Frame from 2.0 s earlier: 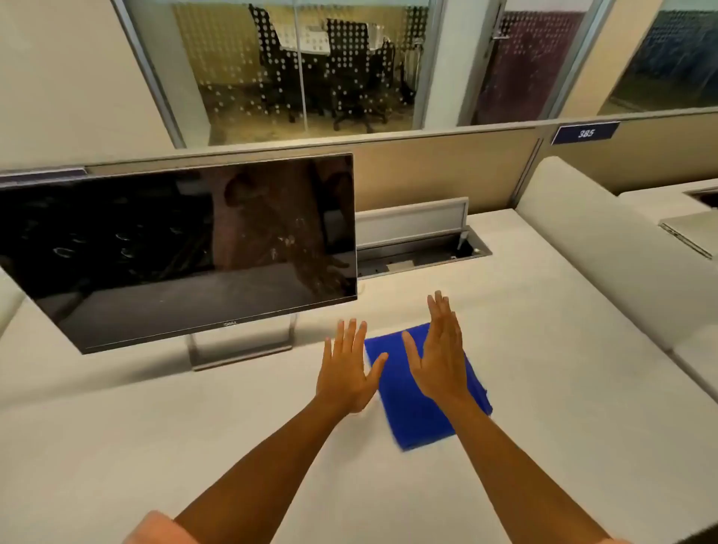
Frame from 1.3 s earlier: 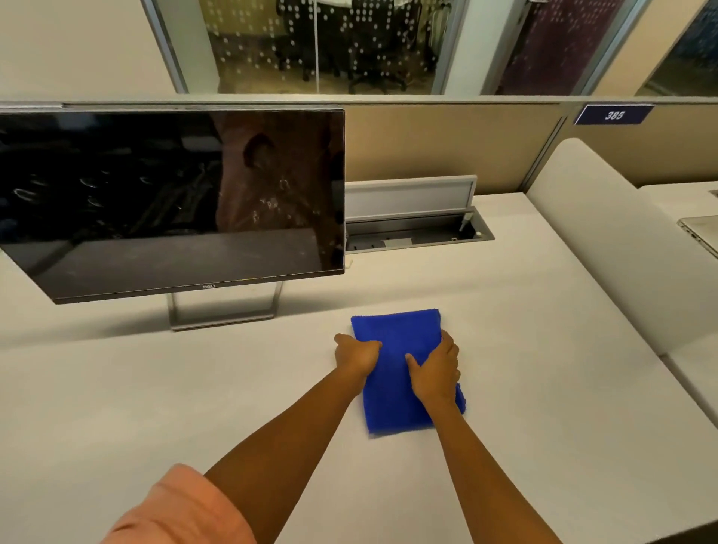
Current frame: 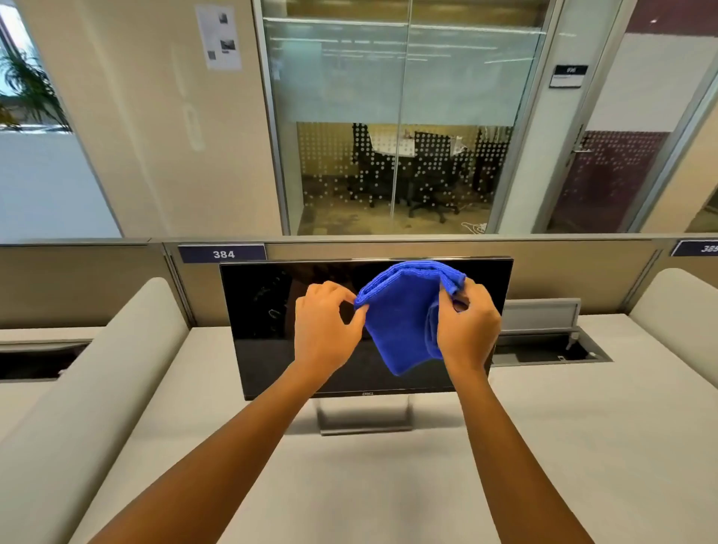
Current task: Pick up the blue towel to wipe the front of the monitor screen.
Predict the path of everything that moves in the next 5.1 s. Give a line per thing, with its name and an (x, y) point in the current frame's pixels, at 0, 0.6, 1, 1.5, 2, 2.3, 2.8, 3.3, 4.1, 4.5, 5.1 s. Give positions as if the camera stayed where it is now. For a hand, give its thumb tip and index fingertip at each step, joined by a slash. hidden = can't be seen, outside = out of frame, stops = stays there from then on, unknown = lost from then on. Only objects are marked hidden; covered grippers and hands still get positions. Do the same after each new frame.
blue towel: (407, 311) (423, 295) (419, 298) (452, 299) (451, 299) (401, 298) (334, 297) (322, 300) (258, 301) (281, 324) (292, 332)
left hand: (364, 305)/(358, 300) (298, 272)/(282, 250) (299, 277)/(283, 249) (299, 277)/(284, 250) (300, 279)/(282, 248) (298, 278)/(281, 249) (236, 277)/(216, 249) (229, 289)/(217, 253) (194, 267)/(210, 249) (193, 263)/(196, 241) (220, 270)/(230, 249)
right hand: (444, 285)/(449, 285) (439, 254)/(452, 242) (428, 268)/(424, 246) (446, 270)/(460, 249) (401, 296)/(440, 250) (348, 306)/(386, 253) (289, 302)/(319, 251) (308, 292)/(319, 250) (235, 286)/(232, 255) (264, 325)/(236, 308) (269, 343)/(251, 314)

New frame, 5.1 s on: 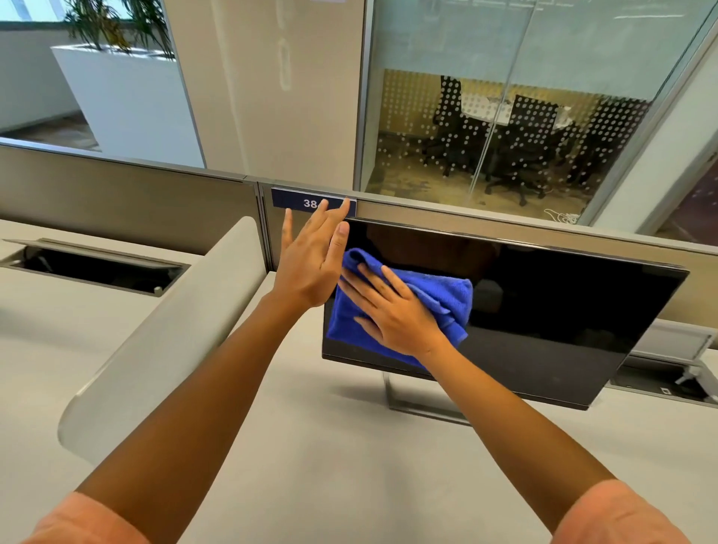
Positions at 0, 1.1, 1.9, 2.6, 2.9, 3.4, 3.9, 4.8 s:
blue towel: (399, 308) (405, 282) (421, 332) (433, 348) (430, 303) (372, 365) (379, 378) (504, 428)
left hand: (338, 226)/(345, 203) (318, 212)/(333, 192) (331, 231)/(339, 204) (336, 237)/(338, 203) (340, 238)/(341, 204) (346, 245)/(337, 208) (347, 249)/(337, 210) (361, 248)/(346, 208)
right hand: (362, 310)/(351, 277) (384, 268)/(365, 235) (405, 321)/(375, 299) (408, 336)/(389, 311) (408, 287)/(401, 256) (341, 378)/(326, 345) (355, 383)/(337, 361) (484, 444)/(480, 407)

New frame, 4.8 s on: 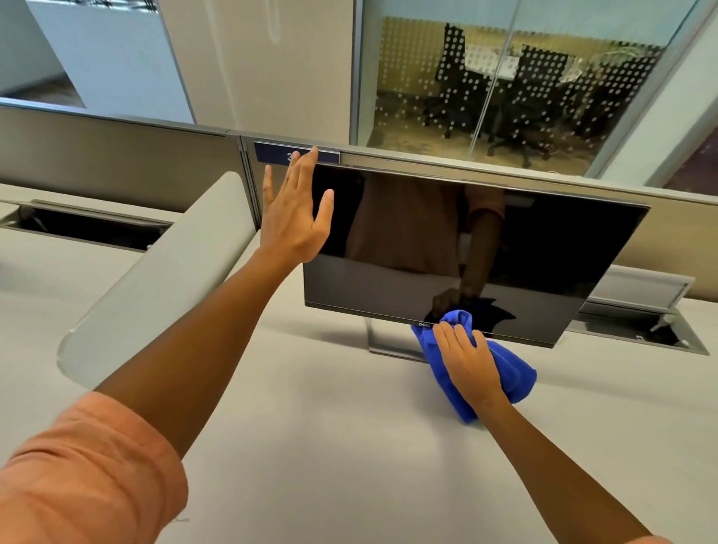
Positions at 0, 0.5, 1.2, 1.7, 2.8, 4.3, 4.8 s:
blue towel: (473, 365) (369, 337) (376, 328) (463, 350) (535, 370) (543, 354) (575, 250)
left hand: (330, 189)/(315, 151) (330, 189)/(313, 151) (346, 188)/(320, 153) (477, 214)/(460, 163) (474, 216)/(459, 165) (470, 213)/(463, 173) (466, 209)/(463, 171)
right hand: (455, 379)/(453, 347) (364, 346)/(358, 316) (384, 353)/(375, 323) (459, 397)/(462, 351) (520, 399)/(527, 359) (522, 369)/(526, 332) (600, 223)/(605, 186)

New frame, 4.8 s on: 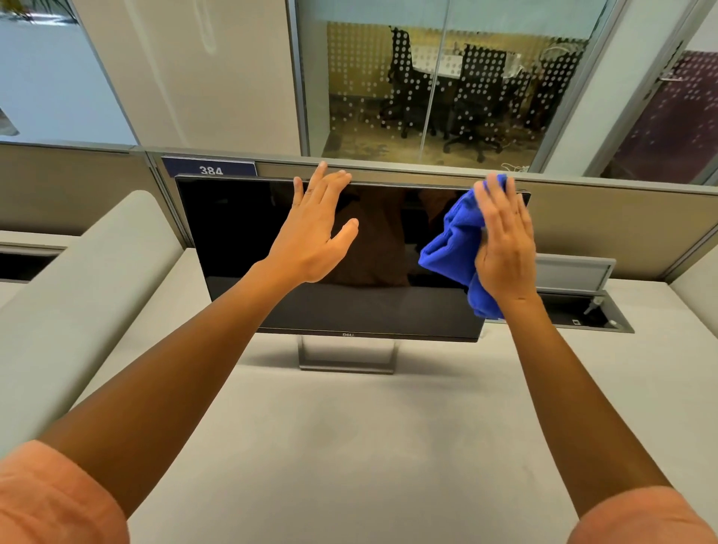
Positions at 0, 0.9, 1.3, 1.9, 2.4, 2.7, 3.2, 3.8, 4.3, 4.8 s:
blue towel: (471, 247) (442, 338) (454, 225) (428, 337) (470, 233) (415, 236) (351, 278) (434, 302) (358, 258) (356, 350)
left hand: (351, 215)/(348, 175) (349, 216)/(349, 176) (348, 213)/(349, 174) (349, 213)/(346, 170) (350, 209)/(347, 168) (350, 206)/(341, 163) (322, 193)/(305, 157) (325, 199)/(309, 160) (328, 203)/(311, 162) (331, 207)/(311, 164)
right hand: (493, 217)/(487, 181) (428, 342)/(391, 330) (440, 205)/(448, 165) (411, 337)/(373, 326) (450, 225)/(444, 192) (393, 225)/(392, 189) (314, 279)/(298, 251) (427, 296)/(405, 269) (327, 249)/(321, 215) (341, 359)/(313, 332)

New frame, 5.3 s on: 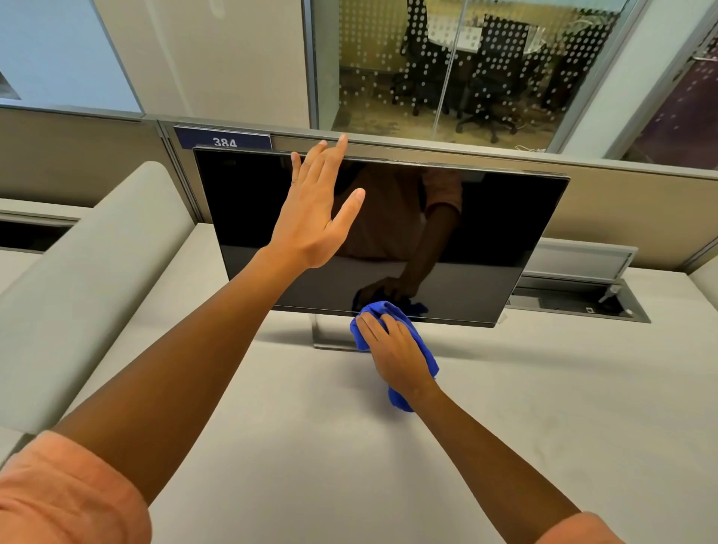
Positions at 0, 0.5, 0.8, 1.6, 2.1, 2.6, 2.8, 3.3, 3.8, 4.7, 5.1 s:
blue towel: (395, 350) (463, 366) (514, 373) (446, 369) (361, 362) (440, 365) (486, 378) (459, 377) (375, 370) (374, 366) (317, 363)
left hand: (356, 185)/(341, 138) (351, 187)/(340, 138) (353, 190)/(341, 139) (351, 190)/(340, 139) (353, 193)/(339, 141) (350, 192)/(338, 138) (352, 194)/(339, 139) (353, 194)/(341, 140) (358, 197)/(343, 142) (243, 186)/(211, 135) (241, 190)/(210, 137)
right hand: (373, 350)/(365, 323) (438, 352)/(441, 324) (487, 357)/(497, 331) (428, 350)/(440, 325) (350, 346)/(350, 318) (428, 357)/(433, 324) (484, 359)/(494, 335) (455, 350)/(469, 333) (367, 343)/(373, 319) (369, 344)/(374, 318) (302, 344)/(309, 315)

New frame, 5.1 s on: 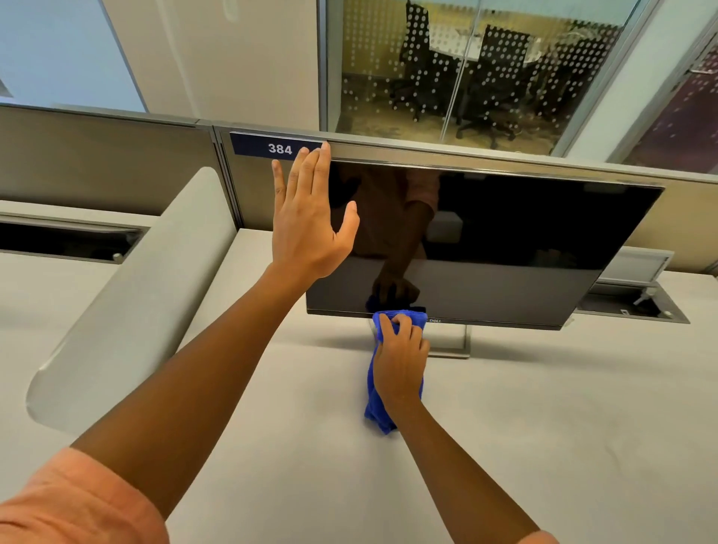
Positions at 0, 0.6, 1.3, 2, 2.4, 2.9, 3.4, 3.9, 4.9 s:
blue towel: (392, 368) (432, 361) (349, 355) (338, 341) (443, 368) (419, 361) (525, 358) (455, 359) (474, 232)
right hand: (375, 349)/(380, 321) (427, 344)/(441, 324) (328, 358)/(330, 323) (342, 352)/(329, 320) (440, 359)/(444, 331) (407, 348)/(402, 322) (558, 339)/(558, 335) (474, 336)/(500, 325) (475, 205)/(506, 175)

